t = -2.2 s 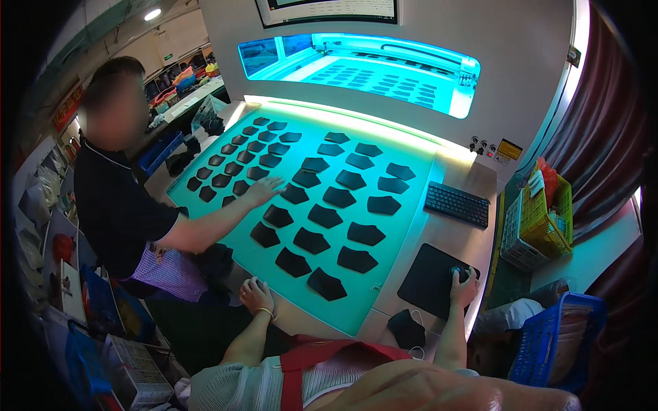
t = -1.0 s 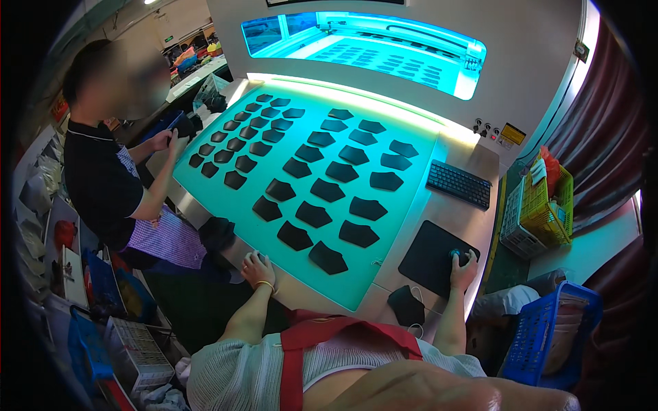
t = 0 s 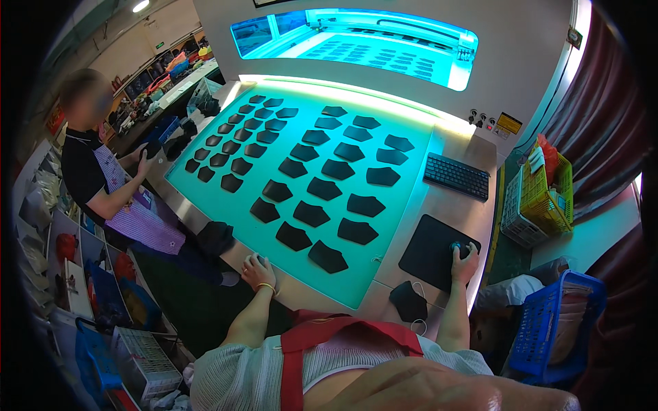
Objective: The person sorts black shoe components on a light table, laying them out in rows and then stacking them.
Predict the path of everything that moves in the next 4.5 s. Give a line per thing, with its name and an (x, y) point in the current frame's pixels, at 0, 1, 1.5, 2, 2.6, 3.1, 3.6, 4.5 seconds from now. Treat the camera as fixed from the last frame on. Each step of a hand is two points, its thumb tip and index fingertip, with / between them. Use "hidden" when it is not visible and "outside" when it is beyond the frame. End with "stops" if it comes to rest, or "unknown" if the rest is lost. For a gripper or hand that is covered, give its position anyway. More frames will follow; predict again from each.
stack of black shoe pieces: (216, 236) (216, 236) (216, 236) (216, 232) (222, 246) (270, 277) stops
left hand: (265, 260)/(255, 254) (265, 259)/(255, 254) (265, 263)/(255, 257) (236, 236)/(226, 229) (223, 254)/(216, 248) (268, 293)/(256, 271) stops

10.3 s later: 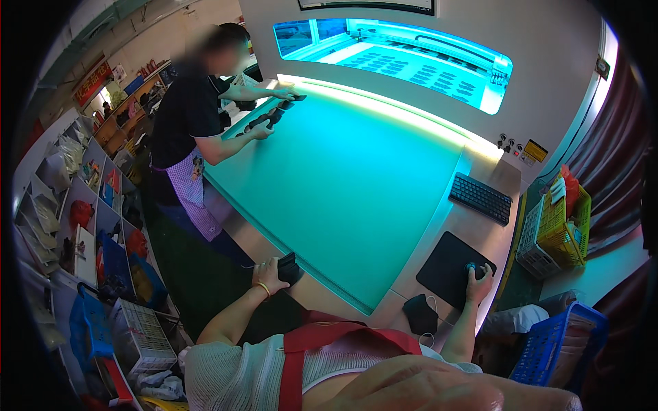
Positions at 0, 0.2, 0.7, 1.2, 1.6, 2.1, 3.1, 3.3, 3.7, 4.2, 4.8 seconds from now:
stack of black shoe pieces: (289, 268) (289, 268) (289, 267) (291, 274) (362, 246) (344, 226) (351, 181) (365, 150) (372, 137) (372, 141) (338, 183)
left hand: (287, 284)/(276, 261) (288, 285)/(276, 261) (288, 284)/(277, 260) (289, 290)/(278, 262) (352, 260)/(359, 234) (334, 237)/(341, 219) (344, 190)/(353, 176) (359, 155)/(366, 144) (371, 139)/(373, 130) (367, 143)/(380, 132) (325, 194)/(341, 169)
right hand: (472, 270)/(487, 264) (473, 270)/(487, 265) (473, 269)/(486, 264) (492, 275)/(502, 273) (381, 232)/(388, 224) (355, 218)/(359, 215) (350, 169)/(356, 170) (367, 137)/(372, 140) (379, 125)/(384, 130) (377, 128)/(379, 132) (338, 175)/(348, 170)

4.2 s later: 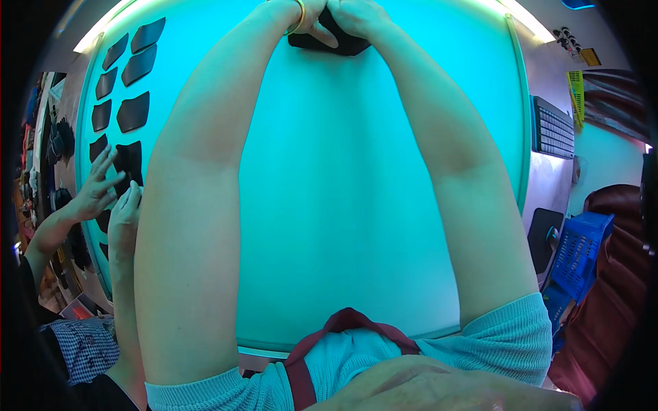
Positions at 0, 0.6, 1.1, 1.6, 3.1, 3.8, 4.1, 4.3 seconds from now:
stack of black shoe pieces: (330, 34) (336, 194) (333, 263) (333, 258) (316, 285) (316, 267) (317, 273) (317, 273)
left hand: (329, 49)/(338, 7) (325, 225)/(321, 155) (315, 264)/(326, 233) (313, 284)/(318, 281) (306, 313)/(313, 312) (316, 309)/(321, 303) stops
right hand: (332, 2)/(333, 7) (330, 180)/(335, 147) (329, 285)/(345, 237) (338, 303)/(338, 284) (334, 282)/(336, 263) (332, 234)/(355, 205) (336, 255)/(349, 231) (323, 260)/(345, 234)

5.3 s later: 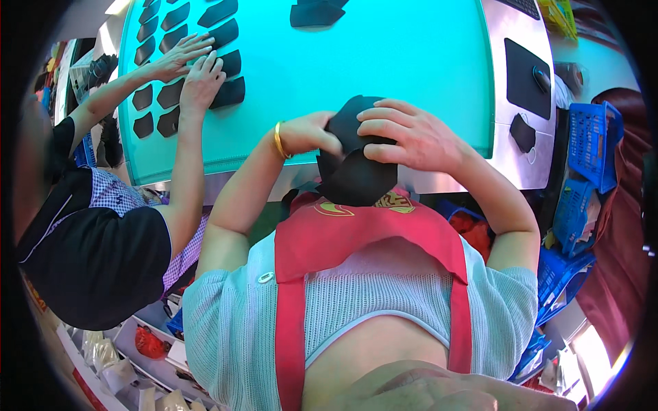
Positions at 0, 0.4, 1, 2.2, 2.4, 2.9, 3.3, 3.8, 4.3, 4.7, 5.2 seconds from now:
stack of black shoe pieces: (357, 154) (384, 156) (400, 59) outside (396, 20) (403, 93) hidden hidden hidden hidden hidden
black pointed shoe piece: hidden hidden hidden hidden hidden hidden hidden hidden hidden (400, 112) (414, 124)
black pointed shoe piece: hidden hidden hidden hidden hidden hidden hidden (446, 14) (458, 68) stops
left hand: (346, 136)/(364, 131) (366, 182)/(383, 160) (396, 75)/(392, 50) outside (399, 44)/(393, 9) (412, 129)/(409, 101) (406, 106)/(401, 71) (400, 103)/(398, 70) (399, 116)/(401, 90) (387, 130)/(391, 101) (393, 119)/(398, 107)
right hand: (388, 153)/(372, 149) (406, 176)/(405, 90) (400, 53)/(399, 44) outside (401, 18)/(401, 6) (409, 109)/(412, 110) outside (424, 7)/outside (444, 83)/(454, 62) (401, 121)/(403, 102) (450, 79)/(452, 69)

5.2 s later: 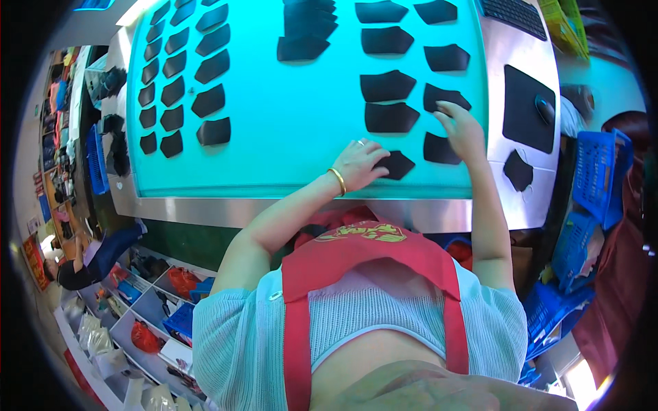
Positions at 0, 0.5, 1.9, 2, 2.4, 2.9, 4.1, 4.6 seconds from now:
black pointed shoe piece: hidden hidden (299, 7) (299, 7) (299, 7) (288, 4) (286, 6) hidden
black pointed shoe piece: hidden hidden hidden hidden hidden hidden (394, 120) (381, 103)
left hand: (374, 157)/(378, 146) (298, 119)/(298, 111) (307, 27)/(307, 22) (309, 29)/(309, 22) (307, 43)/(307, 30) (302, 47)/(302, 35) (384, 131)/(392, 119) (381, 130)/(390, 119)
right hand: (433, 115)/(436, 103) (322, 130)/(318, 102) outside outside outside outside (379, 63)/(376, 51) (397, 97)/(396, 78)

